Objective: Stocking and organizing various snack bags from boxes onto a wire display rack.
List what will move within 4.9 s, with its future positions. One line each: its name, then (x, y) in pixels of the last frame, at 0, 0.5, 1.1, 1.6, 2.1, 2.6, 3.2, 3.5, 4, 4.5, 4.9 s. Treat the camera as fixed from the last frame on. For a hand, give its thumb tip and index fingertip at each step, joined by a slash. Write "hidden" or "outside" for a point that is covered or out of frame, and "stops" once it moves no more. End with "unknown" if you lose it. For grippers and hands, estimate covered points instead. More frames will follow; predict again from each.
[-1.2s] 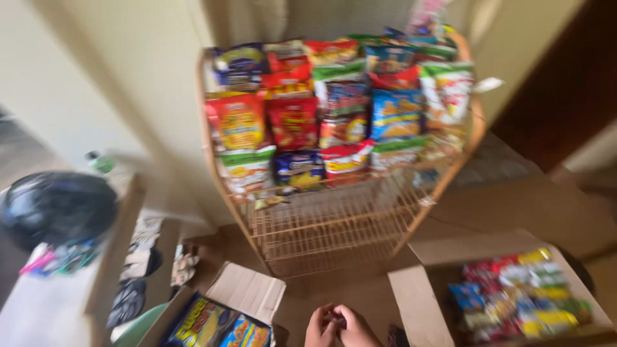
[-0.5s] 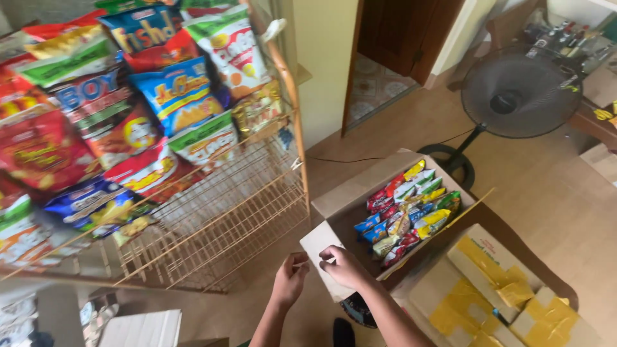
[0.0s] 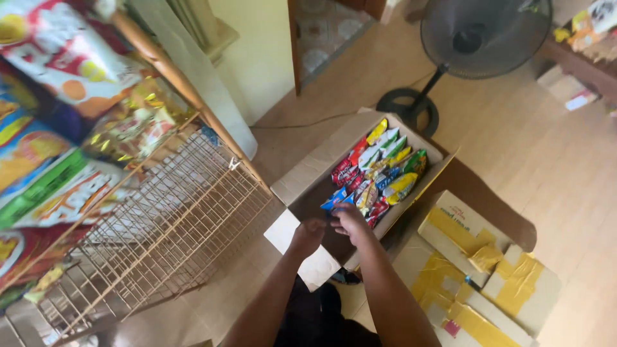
small blue Mr. Chips snack bag: (334, 200) (334, 200) (326, 213) (302, 231) (234, 287) (151, 333) (98, 323) (77, 307) (57, 241) (53, 239) (44, 247)
left hand: (323, 232)/(324, 227) (330, 216)/(329, 206) (320, 210)/(319, 203) (289, 242)/(282, 235) (188, 337)/(175, 324) outside outside outside (72, 287)/(61, 274) (70, 273)/(31, 269) (30, 312)/outside
right hand: (334, 212)/(333, 206) (344, 214)/(348, 209) (343, 218)/(351, 207) (308, 235)/(309, 223) (218, 307)/(216, 285) outside outside/(81, 344) outside (75, 296)/(65, 267) (67, 283)/(50, 257) (59, 283)/(40, 250)

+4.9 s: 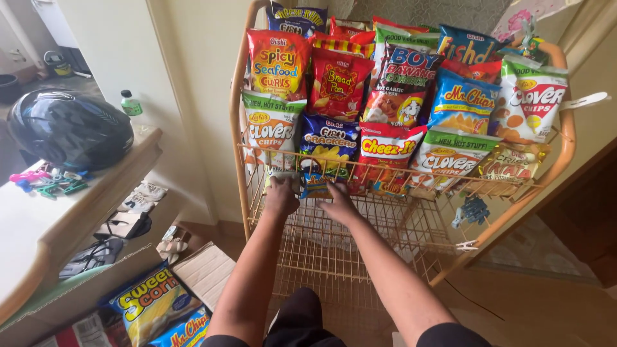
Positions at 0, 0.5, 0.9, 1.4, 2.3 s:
left hand: (292, 199)/(290, 179) (289, 200)/(285, 181) (321, 217)/(321, 198) (458, 311)/(459, 301) outside
right hand: (317, 202)/(328, 180) (310, 206)/(327, 179) (326, 232)/(331, 212) (456, 330)/(461, 299) outside

